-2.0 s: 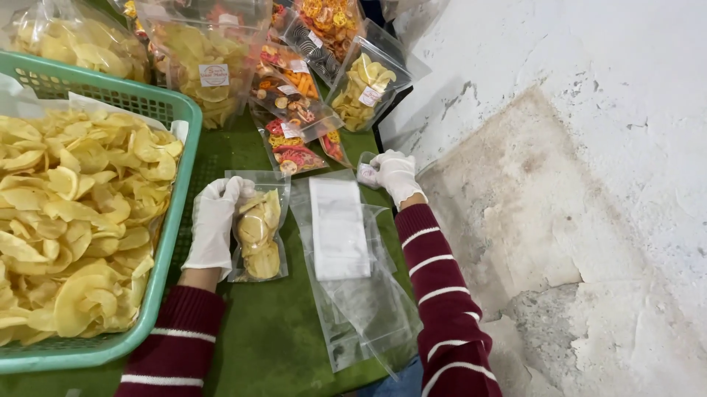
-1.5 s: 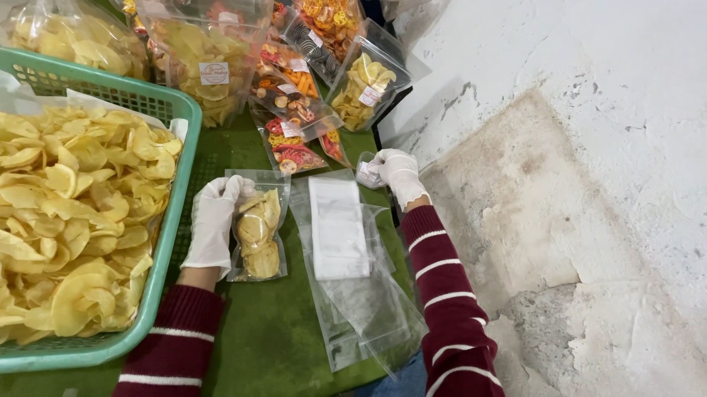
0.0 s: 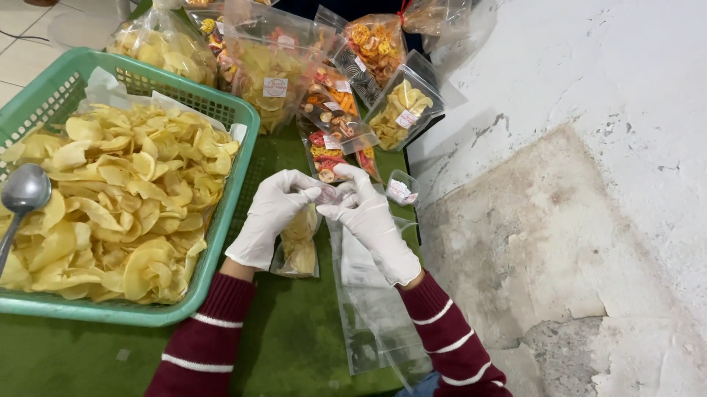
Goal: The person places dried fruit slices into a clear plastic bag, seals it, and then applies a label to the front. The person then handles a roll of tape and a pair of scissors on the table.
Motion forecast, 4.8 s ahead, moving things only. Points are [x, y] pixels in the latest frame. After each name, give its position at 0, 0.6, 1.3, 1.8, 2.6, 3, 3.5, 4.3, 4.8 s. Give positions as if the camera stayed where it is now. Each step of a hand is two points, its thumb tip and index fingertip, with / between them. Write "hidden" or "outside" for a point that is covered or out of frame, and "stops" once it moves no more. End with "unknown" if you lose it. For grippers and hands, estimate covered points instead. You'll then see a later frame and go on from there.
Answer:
small white label with red print: [326, 194] [322, 193] [300, 229] [304, 230] [310, 230] stops
left hand: [322, 192]/[320, 188] [314, 181]/[311, 181] [283, 199]/[253, 175] [279, 207]/[241, 170] [308, 234]/[274, 180] [298, 240]/[280, 178] [289, 238]/[282, 177] [310, 230]/[278, 182] [313, 234]/[280, 182]
right hand: [321, 210]/[340, 169] [330, 189]/[333, 195] [304, 226]/[311, 229] [311, 227]/[317, 230] [315, 226]/[323, 230] [314, 226]/[321, 230] [313, 226]/[321, 231] [317, 228]/[324, 229] [309, 232]/[328, 209]

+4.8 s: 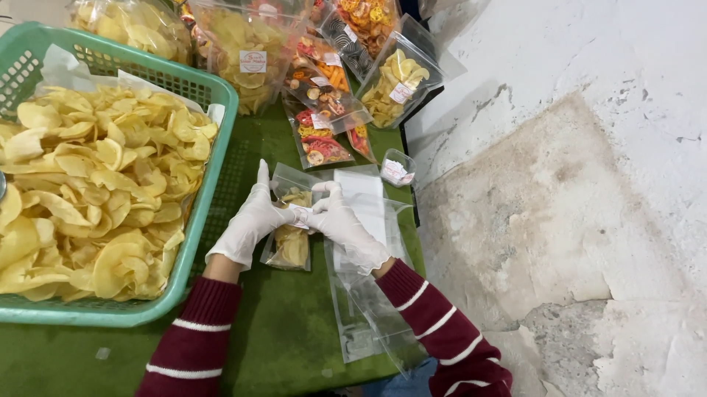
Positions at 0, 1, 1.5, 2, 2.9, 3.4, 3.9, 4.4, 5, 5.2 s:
left hand: [301, 218]/[263, 165] [300, 218]/[265, 165] [299, 219]/[266, 165] [296, 218]/[265, 166] [297, 219]/[265, 167] [300, 221]/[265, 166] [283, 211]/[257, 170] [288, 213]/[259, 172] [273, 187]/[261, 164] [282, 191]/[277, 185]
right hand: [297, 216]/[316, 191] [399, 157]/[497, 110] [313, 216]/[322, 188] [293, 209]/[319, 198] [295, 214]/[315, 199] [294, 213]/[314, 200] [296, 211]/[315, 200] [296, 211]/[316, 199] [317, 200]/[324, 197] [314, 204]/[319, 207]

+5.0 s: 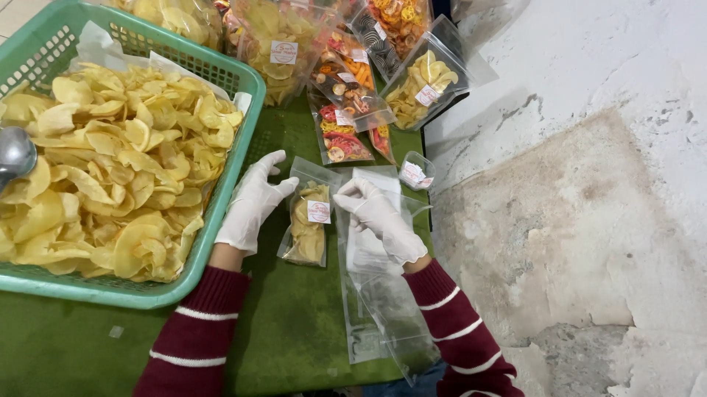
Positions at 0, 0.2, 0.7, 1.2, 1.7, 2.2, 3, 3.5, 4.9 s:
empty clear plastic pouch: [389, 241] [389, 241] [389, 241] [389, 241] [389, 241] [389, 241] [389, 241] [385, 230] [394, 161]
left hand: [292, 181]/[281, 156] [300, 186]/[296, 180] [303, 206]/[298, 199] [304, 205]/[300, 201] [302, 203]/[298, 202] [302, 207]/[295, 205] [302, 190]/[293, 192] [290, 166]/[283, 171] [351, 192]/[327, 138]
right hand: [336, 198]/[342, 195] [332, 201]/[336, 204] [319, 208]/[325, 218] [316, 206]/[324, 218] [314, 208]/[323, 220] [313, 204]/[322, 215] [324, 200]/[332, 211] [400, 217]/[397, 203] [452, 153]/[447, 145]

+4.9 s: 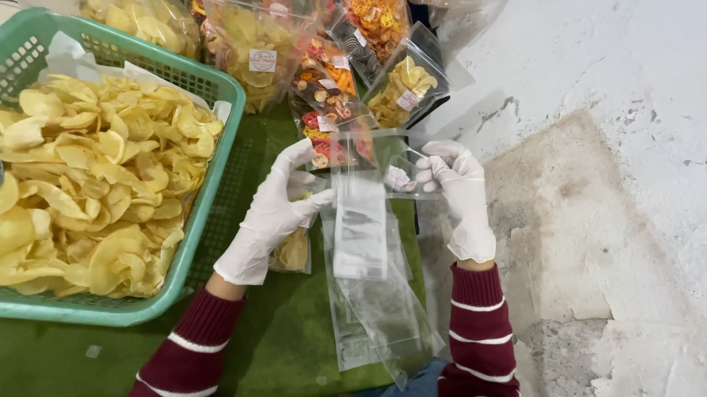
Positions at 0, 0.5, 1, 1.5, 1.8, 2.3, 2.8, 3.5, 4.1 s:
empty clear plastic pouch: [376, 165] [361, 175] [364, 179] [368, 182] [367, 155] [347, 155] [334, 155] [322, 158] [321, 160]
left hand: [333, 197]/[308, 144] [321, 183]/[320, 174] [316, 186]/[323, 177] [319, 192]/[325, 184] [330, 187]/[335, 177] [331, 193]/[330, 178] [325, 189]/[328, 179] [337, 196]/[335, 194] [313, 200]/[314, 209]
right hand: [433, 156]/[427, 148] [408, 167]/[404, 160] [404, 168]/[401, 161] [399, 168]/[402, 155] [347, 194]/[363, 150] [327, 204]/[340, 170] [333, 206]/[343, 168] [351, 202]/[345, 185] [350, 204]/[351, 205]

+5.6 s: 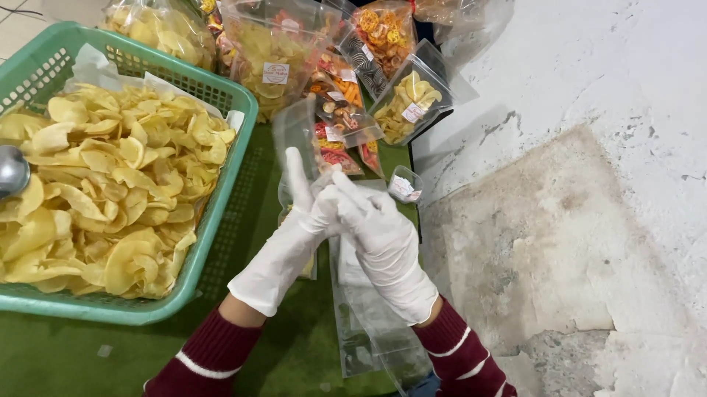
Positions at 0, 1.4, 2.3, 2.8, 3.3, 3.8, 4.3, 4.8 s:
empty clear plastic pouch: [304, 152] [315, 152] [365, 220] stops
thin roll of tape: hidden hidden hidden hidden hidden hidden [326, 296] [292, 313]
left hand: [356, 202]/[301, 146] [338, 185]/[299, 154] [264, 143]/[216, 129] [262, 144]/[221, 129] [260, 145]/[230, 128] [262, 148]/[236, 130] [262, 149]/[234, 131] [257, 153]/[237, 132]
right hand: [324, 224]/[329, 193] [342, 203]/[343, 182] [379, 236]/[374, 246] [364, 255]/[372, 218] [350, 269]/[356, 235] [350, 269]/[355, 235] [354, 261]/[355, 238] [296, 357]/[327, 316]

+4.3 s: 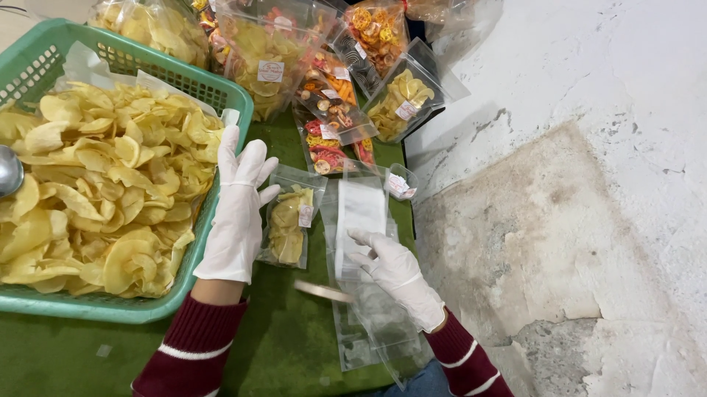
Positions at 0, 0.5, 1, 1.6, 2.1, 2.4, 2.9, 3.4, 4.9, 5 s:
thin roll of tape: [323, 291] [289, 309] [306, 303] [345, 242] [350, 246] [352, 250] [354, 238] [373, 239] [359, 250] [362, 252]
left hand: [259, 144]/[230, 127] [254, 149]/[232, 128] [266, 150]/[260, 128] [338, 222]/[345, 223] [348, 228]/[348, 234] [355, 237]/[351, 242] [346, 222]/[343, 222] [355, 237]/[362, 209] [345, 247]/[351, 243] [344, 246]/[351, 244]
right hand: [350, 257]/[351, 233] [295, 352]/[324, 311] [329, 318]/[331, 315] [349, 266]/[350, 257] [351, 266]/[355, 270] [355, 266]/[357, 274] [369, 257]/[389, 203] [387, 241]/[369, 240] [394, 256]/[381, 266] [392, 258]/[380, 262]

